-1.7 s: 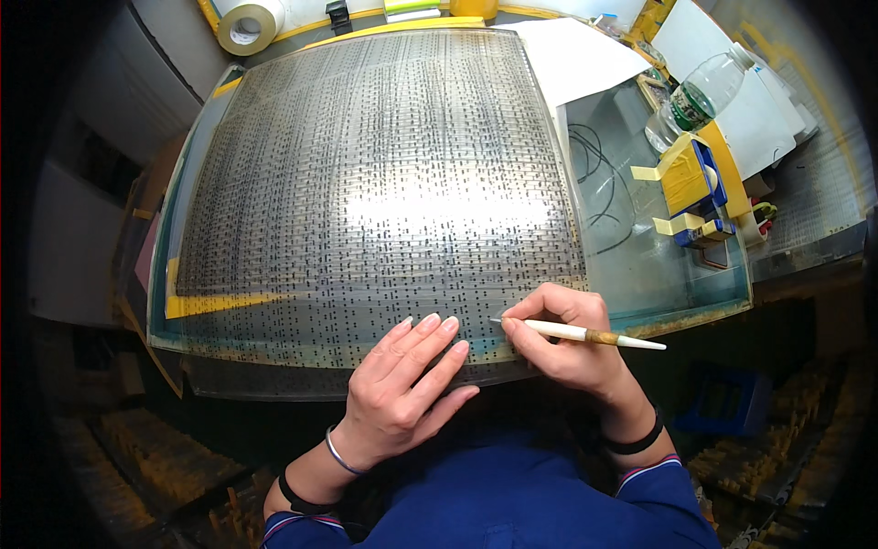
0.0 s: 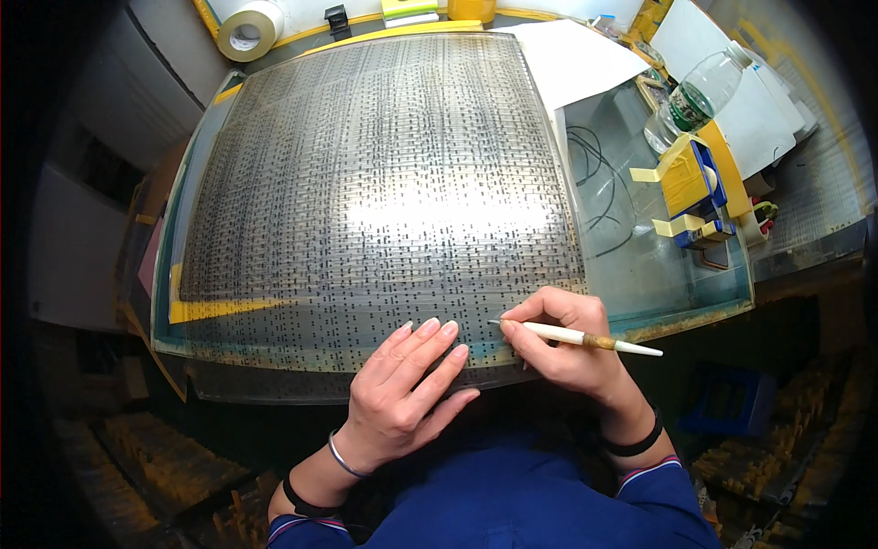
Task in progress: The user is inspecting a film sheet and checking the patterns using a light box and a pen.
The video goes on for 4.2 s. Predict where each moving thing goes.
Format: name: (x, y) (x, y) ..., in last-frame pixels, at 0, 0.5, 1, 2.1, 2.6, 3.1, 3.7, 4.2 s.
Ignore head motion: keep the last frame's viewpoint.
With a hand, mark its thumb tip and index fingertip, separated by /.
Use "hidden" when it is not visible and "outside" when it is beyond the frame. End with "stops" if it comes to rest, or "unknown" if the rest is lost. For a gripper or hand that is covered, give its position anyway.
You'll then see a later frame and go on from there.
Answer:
white pen-shaped tool: (576, 338) (575, 337) (604, 313) hidden (605, 315) (604, 317) (576, 349) (592, 339)
right hand: (508, 327)/(512, 326) (507, 328)/(510, 325) (536, 304)/(533, 300) unknown

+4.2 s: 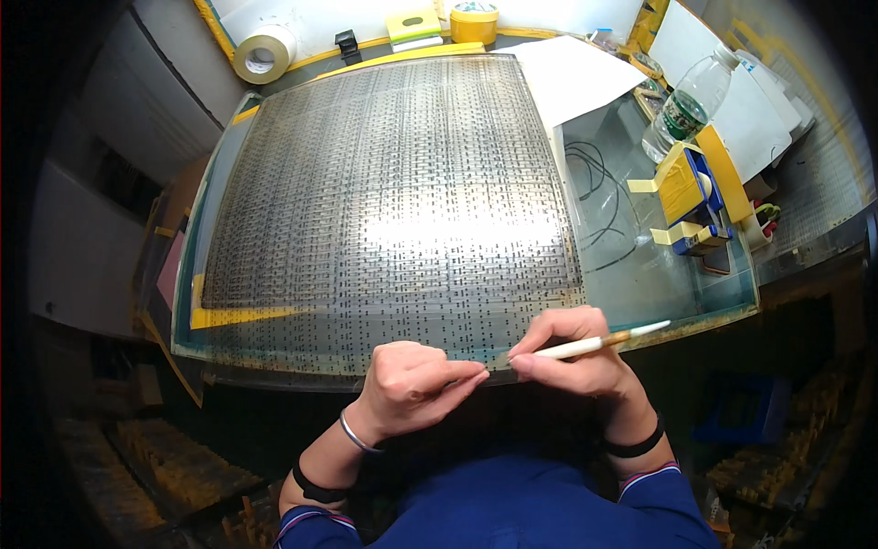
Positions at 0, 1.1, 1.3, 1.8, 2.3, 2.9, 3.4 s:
white pen-shaped tool: (590, 344) (672, 294) (654, 289) (661, 310) (654, 305) (652, 322) (664, 335)
transparent patterned film sheet: (397, 231) (397, 231) (386, 228) (388, 213) (384, 204) stops
left hand: (478, 379)/(477, 376) (369, 391)/(368, 382) (353, 350)/(336, 310) (338, 331)/(329, 290) (262, 372)/(261, 346) (357, 487)/(357, 491) (370, 480)/(365, 488)
right hand: (516, 360)/(517, 355) (662, 239)/(634, 235) (630, 244)/(619, 245) (628, 263)/(621, 261) (623, 261)/(618, 257) (614, 278)/(614, 279) (635, 316)/(641, 306)

